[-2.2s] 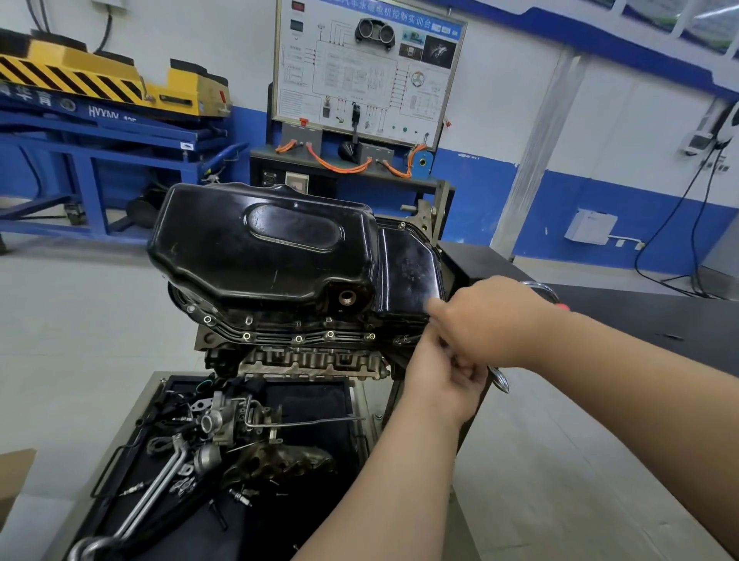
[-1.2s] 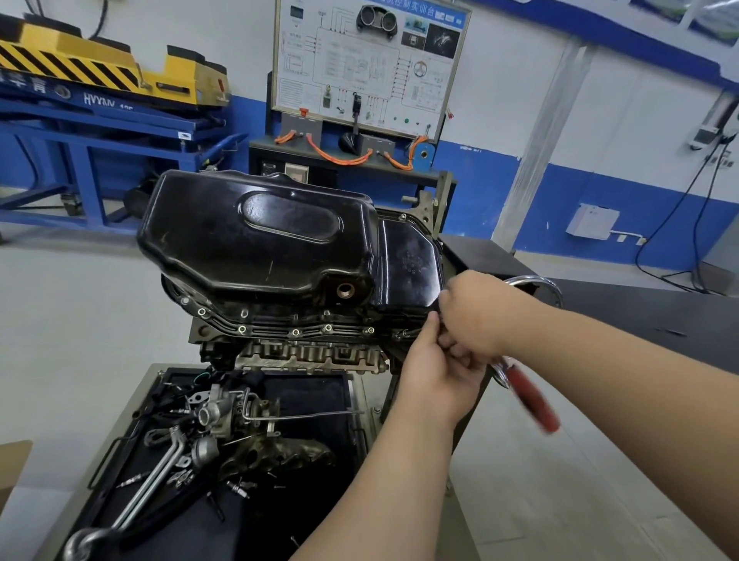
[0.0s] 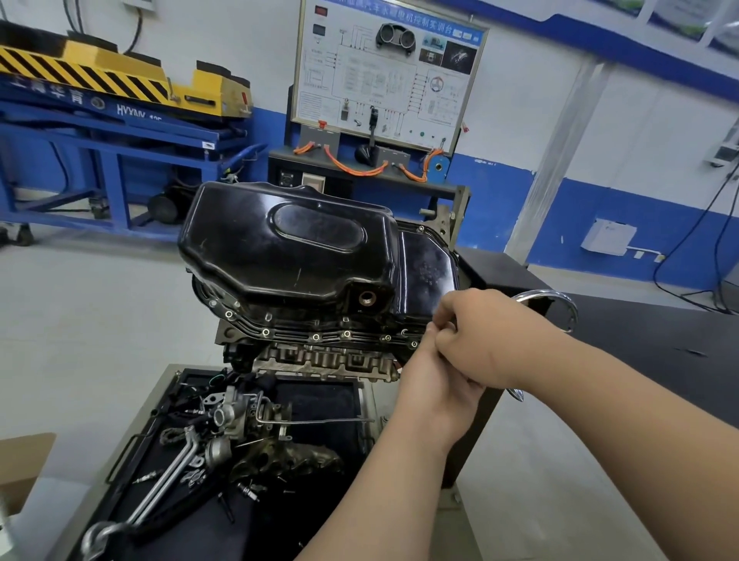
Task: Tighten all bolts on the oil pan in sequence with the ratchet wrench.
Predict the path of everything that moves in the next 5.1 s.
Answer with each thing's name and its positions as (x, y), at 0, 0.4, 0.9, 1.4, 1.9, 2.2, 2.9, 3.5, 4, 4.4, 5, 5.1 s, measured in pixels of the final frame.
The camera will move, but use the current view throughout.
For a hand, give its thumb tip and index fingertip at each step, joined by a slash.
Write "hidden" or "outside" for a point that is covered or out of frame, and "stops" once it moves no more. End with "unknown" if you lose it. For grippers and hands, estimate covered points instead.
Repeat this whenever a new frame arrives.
red-handled ratchet wrench: (454, 327) (439, 327) (478, 394) (489, 249) (431, 320) (478, 390) (439, 387) (450, 388) (443, 318) (526, 280) (506, 269) (531, 295)
left hand: (440, 328)/(471, 315) (427, 328)/(456, 313) (426, 312)/(461, 314) (419, 303)/(435, 324) (421, 312)/(443, 325) (416, 301)/(448, 311) (426, 316)/(447, 315) (426, 316)/(453, 314) (422, 317)/(451, 319) (433, 313)/(446, 335) (428, 312)/(445, 319) (420, 314)/(444, 318)
right hand: (436, 321)/(425, 318) (419, 322)/(413, 322) (425, 324)/(442, 325) (436, 309)/(427, 296) (419, 318)/(446, 319) (417, 319)/(462, 335) (402, 311)/(457, 335) (411, 313)/(460, 340) (422, 321)/(453, 329) (448, 335)/(441, 322) (437, 331)/(418, 308) (439, 336)/(423, 306)

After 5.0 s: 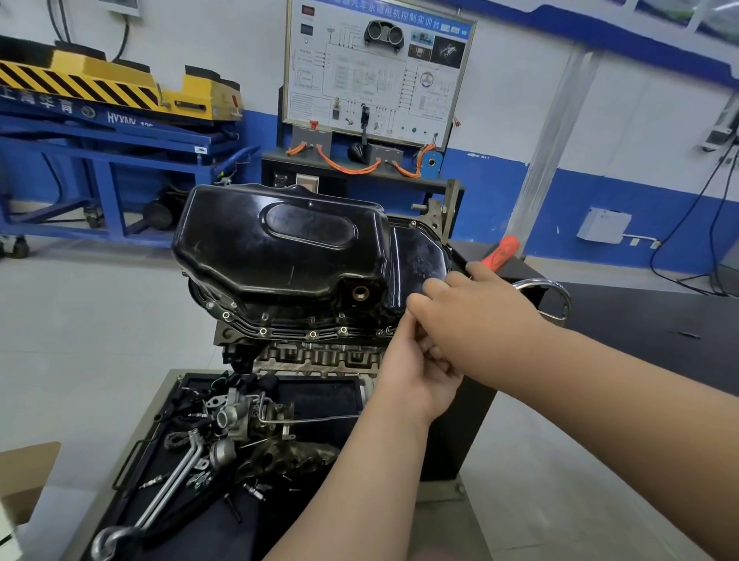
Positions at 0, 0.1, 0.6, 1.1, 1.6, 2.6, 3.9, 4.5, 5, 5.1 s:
red-handled ratchet wrench: (494, 259) (520, 283) (541, 297) (516, 389) (464, 386) (439, 387) (465, 375) (469, 387) (439, 380) (466, 373)
left hand: (421, 305)/(438, 311) (413, 307)/(437, 310) (425, 309)/(444, 317) (429, 311)/(454, 317) (420, 308)/(449, 311) (419, 311)/(440, 312) (425, 310)/(438, 323) (435, 314)/(450, 325) (425, 306)/(449, 311) (425, 304)/(443, 310)
right hand: (429, 322)/(410, 301) (432, 327)/(415, 298) (436, 320)/(389, 268) (434, 318)/(439, 312) (422, 324)/(422, 298) (411, 298)/(430, 324) (410, 297)/(421, 277) (426, 312)/(443, 300) (416, 300)/(436, 321) (417, 307)/(426, 282)

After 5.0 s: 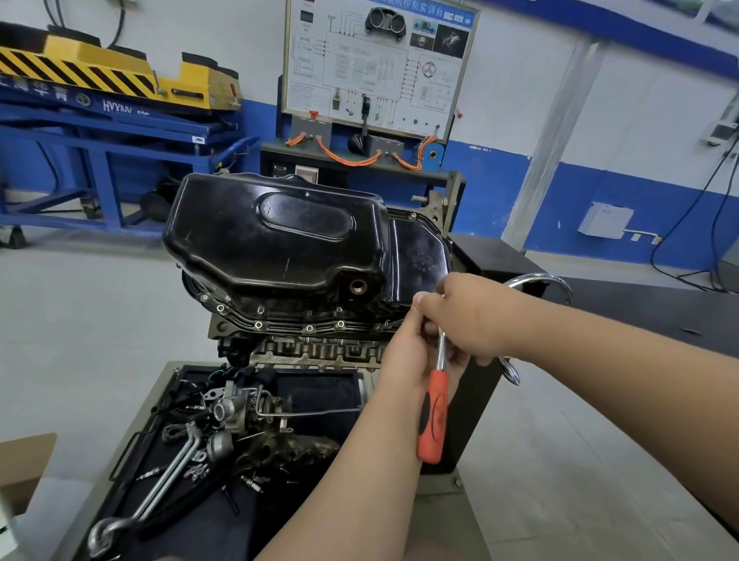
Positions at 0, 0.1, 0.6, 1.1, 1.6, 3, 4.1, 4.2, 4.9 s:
red-handled ratchet wrench: (439, 376) (466, 370) (435, 364) (433, 373) (427, 376) (418, 281) (419, 295) (423, 301) (423, 285)
left hand: (425, 300)/(450, 306) (425, 298)/(443, 305) (429, 297)/(453, 308) (427, 300)/(450, 309) (422, 297)/(452, 301) (415, 298)/(402, 291) (419, 307)/(416, 308) stops
right hand: (415, 294)/(436, 316) (416, 301)/(426, 276) (419, 282)/(434, 310) (417, 287)/(429, 318) (408, 288)/(417, 320) (416, 286)/(422, 273) (413, 296)/(434, 297) (428, 302)/(423, 290) (408, 291)/(439, 293)

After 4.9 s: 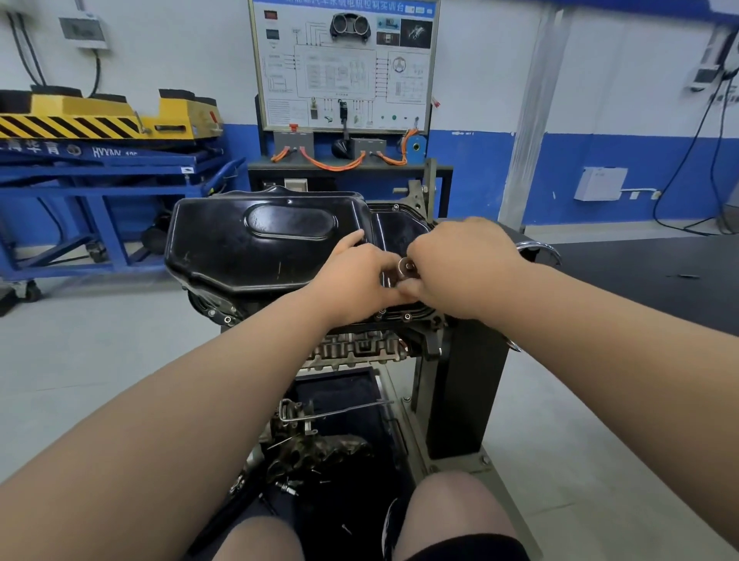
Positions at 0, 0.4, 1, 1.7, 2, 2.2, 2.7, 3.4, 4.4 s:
red-handled ratchet wrench: (406, 267) (414, 275) (407, 266) (384, 332) (405, 270) (419, 334) (457, 327) (420, 335) (408, 342)
left hand: (410, 286)/(404, 288) (412, 287)/(396, 294) (406, 277)/(401, 282) (399, 284)/(404, 285) (406, 279)/(404, 282) (394, 282)/(384, 295) (402, 281)/(383, 291) (395, 280)/(387, 299) (395, 288)/(395, 300)
right hand: (392, 274)/(421, 272) (408, 280)/(404, 264) (399, 269)/(411, 265) (380, 275)/(402, 249) (406, 269)/(383, 234) (380, 273)/(389, 238) (386, 273)/(391, 235) (383, 276)/(404, 253) (381, 277)/(403, 262)

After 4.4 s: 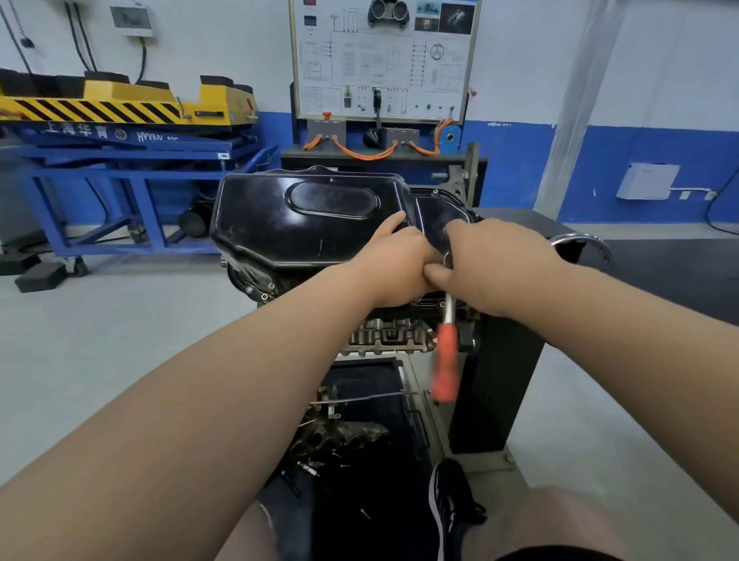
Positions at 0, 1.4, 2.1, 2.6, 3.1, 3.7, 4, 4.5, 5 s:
red-handled ratchet wrench: (447, 327) (446, 253) (405, 257) (404, 249) (406, 253) (420, 334) (396, 256) (443, 195) (506, 333)
left hand: (435, 272)/(434, 284) (445, 273)/(420, 282) (406, 278)/(397, 277) (404, 268)/(398, 270) (407, 272)/(401, 271) (393, 272)/(399, 269) (410, 275)/(403, 281) (403, 267)/(406, 269) (406, 270)/(401, 271)
right hand: (424, 259)/(447, 244) (429, 261)/(460, 252) (388, 263)/(422, 266) (383, 254)/(425, 258) (391, 257)/(421, 253) (369, 260)/(414, 269) (396, 258)/(411, 258) (408, 257)/(393, 243) (385, 260)/(388, 208)

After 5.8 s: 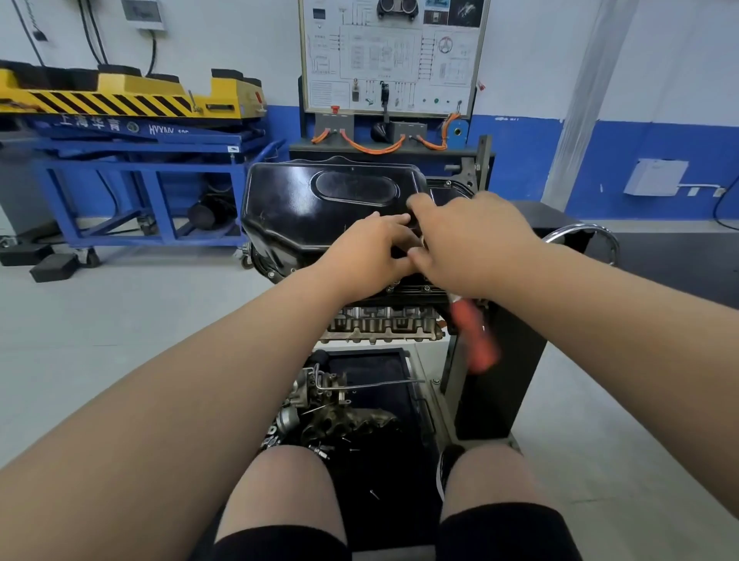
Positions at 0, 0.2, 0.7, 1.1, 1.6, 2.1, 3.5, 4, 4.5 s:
red-handled ratchet wrench: (460, 305) (453, 304) (445, 302) (401, 302) (400, 301) (406, 312) (427, 327) (412, 235) (344, 185)
left hand: (418, 251)/(424, 247) (422, 255)/(424, 251) (412, 252)/(415, 254) (411, 249)/(422, 242) (407, 254)/(421, 254) (403, 259)/(413, 264) (427, 233)/(434, 259) (441, 246)/(430, 229) (427, 243)/(437, 224)
right hand: (402, 239)/(407, 203) (401, 246)/(411, 204) (398, 242)/(410, 210) (395, 238)/(447, 252) (392, 247)/(447, 254) (390, 254)/(444, 259) (421, 206)/(418, 245) (403, 251)/(418, 264) (406, 255)/(419, 263)

